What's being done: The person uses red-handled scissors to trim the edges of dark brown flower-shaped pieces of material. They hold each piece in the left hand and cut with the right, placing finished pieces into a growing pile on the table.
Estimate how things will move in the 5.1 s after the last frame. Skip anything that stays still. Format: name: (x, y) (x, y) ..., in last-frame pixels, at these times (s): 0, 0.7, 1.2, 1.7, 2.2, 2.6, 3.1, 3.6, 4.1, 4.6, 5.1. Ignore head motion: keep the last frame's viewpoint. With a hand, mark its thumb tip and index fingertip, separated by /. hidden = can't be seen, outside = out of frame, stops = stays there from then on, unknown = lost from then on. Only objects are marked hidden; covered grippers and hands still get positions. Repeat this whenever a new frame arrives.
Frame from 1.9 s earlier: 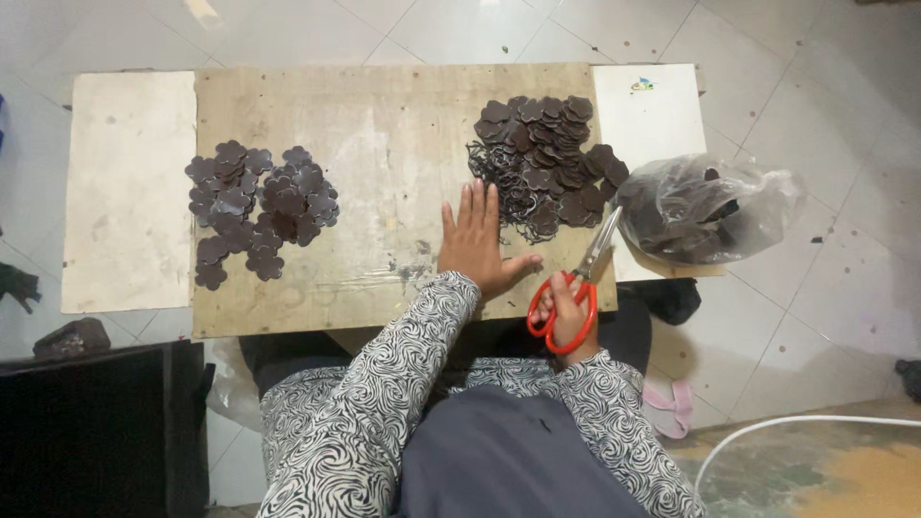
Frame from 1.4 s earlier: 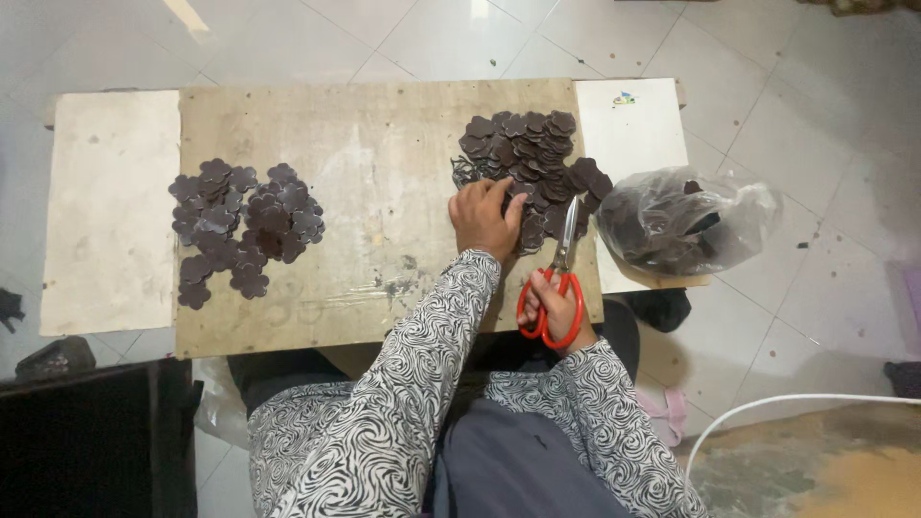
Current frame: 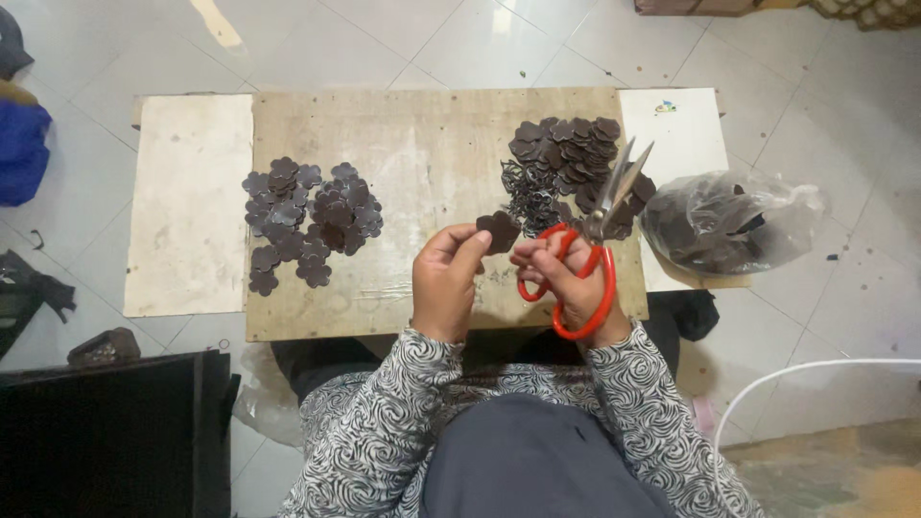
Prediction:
red-handled scissors: (591, 233) (610, 216) (627, 210) (622, 221) (614, 224) (611, 226) (662, 255) (658, 261) (665, 259) (685, 264) (683, 268)
dark brown flower-shaped piece: (498, 232) (520, 240) (531, 240) (526, 254) (522, 262) (519, 266) (549, 270) (550, 281) (548, 268) (556, 278) (552, 276)
left hand: (482, 237)/(489, 231) (506, 477)/(526, 454) (456, 262)/(453, 232) (412, 216)/(404, 180) (397, 211)/(385, 172) (466, 284)/(457, 234) (549, 291)/(529, 230) (534, 275)/(554, 266) (535, 274)/(542, 257) (529, 275)/(538, 257) (548, 293)/(541, 263)
right hand: (542, 254)/(547, 255) (544, 245)/(561, 243) (555, 243)/(571, 242) (551, 256)/(566, 256) (544, 261)/(559, 262) (542, 266)/(557, 267) (578, 283)/(596, 278) (572, 289)/(588, 286) (574, 281)/(596, 276) (588, 283)/(610, 281) (587, 282)/(608, 280)

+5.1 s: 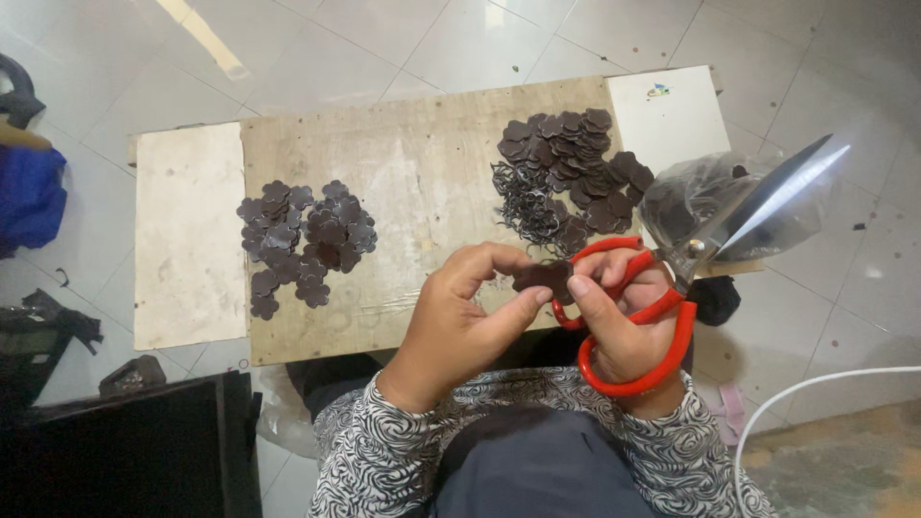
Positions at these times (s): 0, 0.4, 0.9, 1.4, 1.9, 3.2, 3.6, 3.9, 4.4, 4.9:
red-handled scissors: (681, 262) (676, 251) (685, 252) (678, 256) (593, 262) (536, 283) (537, 280) (536, 283) (525, 255) (534, 161)
dark brown flower-shaped piece: (544, 281) (555, 289) (553, 278) (538, 269) (514, 232) (502, 226) (503, 226) (500, 232) (492, 212) (438, 135)
left hand: (539, 300)/(530, 270) (528, 296)/(537, 280) (512, 260)/(520, 222) (533, 276)/(535, 264) (499, 238)/(500, 226) (501, 235)/(499, 243) (505, 235)/(504, 235) (499, 233)/(508, 243) (492, 211)/(499, 219) (442, 136)/(448, 140)
right hand: (583, 284)/(604, 280) (585, 281)/(604, 279) (585, 279)/(613, 275) (590, 278)/(607, 278) (540, 304)/(548, 293) (542, 321)/(504, 308) (541, 305)/(512, 313) (540, 312)/(502, 309) (528, 273)/(495, 286) (562, 127)/(505, 175)

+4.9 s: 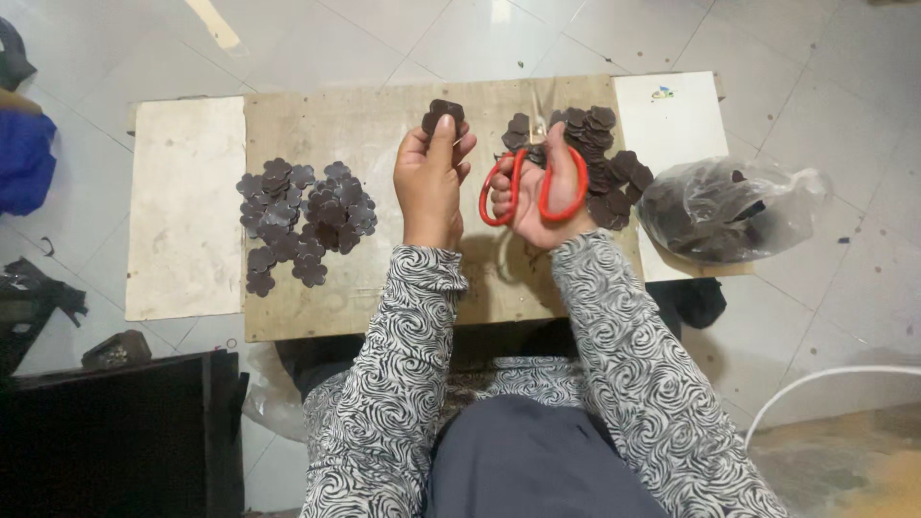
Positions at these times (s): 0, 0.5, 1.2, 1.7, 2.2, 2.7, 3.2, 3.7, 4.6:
red-handled scissors: (538, 152) (524, 214) (515, 235) (524, 244) stops
dark brown flower-shaped piece: (445, 121) (487, 168) (484, 183) (493, 188) (492, 191) (500, 190) (496, 189) stops
left hand: (448, 122)/(453, 127) (490, 162)/(491, 171) (485, 176)/(492, 190) (493, 185)/(504, 208) (490, 187)/(503, 209) (498, 190)/(512, 199) (496, 189)/(509, 196) (497, 189)/(510, 194) (490, 190)/(500, 194)
right hand: (567, 121)/(508, 165) (529, 223)/(492, 247) (520, 260)/(489, 277) (529, 264)/(498, 290) (523, 268)/(494, 288) (522, 259)/(495, 284) (524, 265)/(500, 280) (523, 260)/(503, 276) (519, 257)/(507, 281)

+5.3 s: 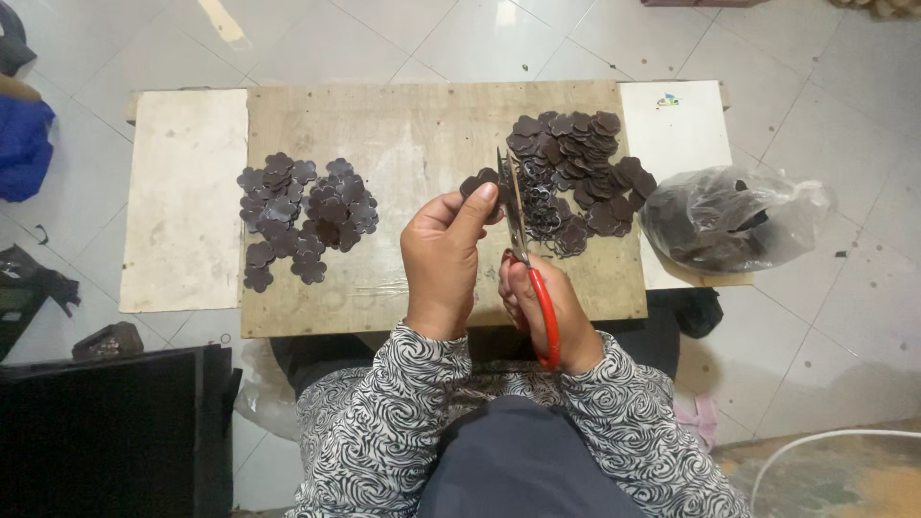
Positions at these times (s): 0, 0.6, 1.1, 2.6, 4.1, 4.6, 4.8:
right hand: (518, 266)/(509, 292) (517, 266)/(512, 297) (513, 268)/(510, 299) (528, 271)/(507, 284) (518, 285)/(514, 306) stops

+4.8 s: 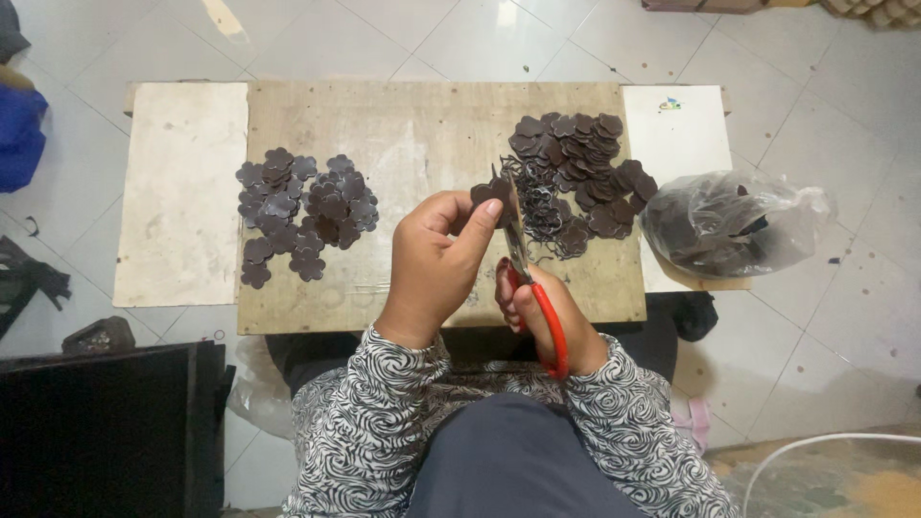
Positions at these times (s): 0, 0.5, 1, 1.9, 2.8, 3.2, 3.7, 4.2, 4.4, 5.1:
dark brown flower-shaped piece: (494, 201) (494, 200) (499, 213) (507, 224) (514, 226) (518, 224) (513, 224) (512, 226) (512, 224) (497, 218)
left hand: (493, 205)/(495, 215) (495, 206)/(497, 213) (501, 210)/(501, 208) (507, 222)/(511, 221) (515, 225)/(518, 224) (518, 223)/(521, 222) (511, 223)/(515, 220) (512, 221)/(517, 216) (512, 221)/(516, 216) (495, 215)/(500, 211)
right hand: (522, 289)/(511, 304) (522, 288)/(513, 305) (534, 288)/(507, 302) (543, 295)/(515, 305) (545, 290)/(519, 305) (537, 280)/(508, 286) (545, 291)/(515, 303) (531, 280)/(510, 290) (531, 280)/(513, 295) (526, 282)/(515, 303)

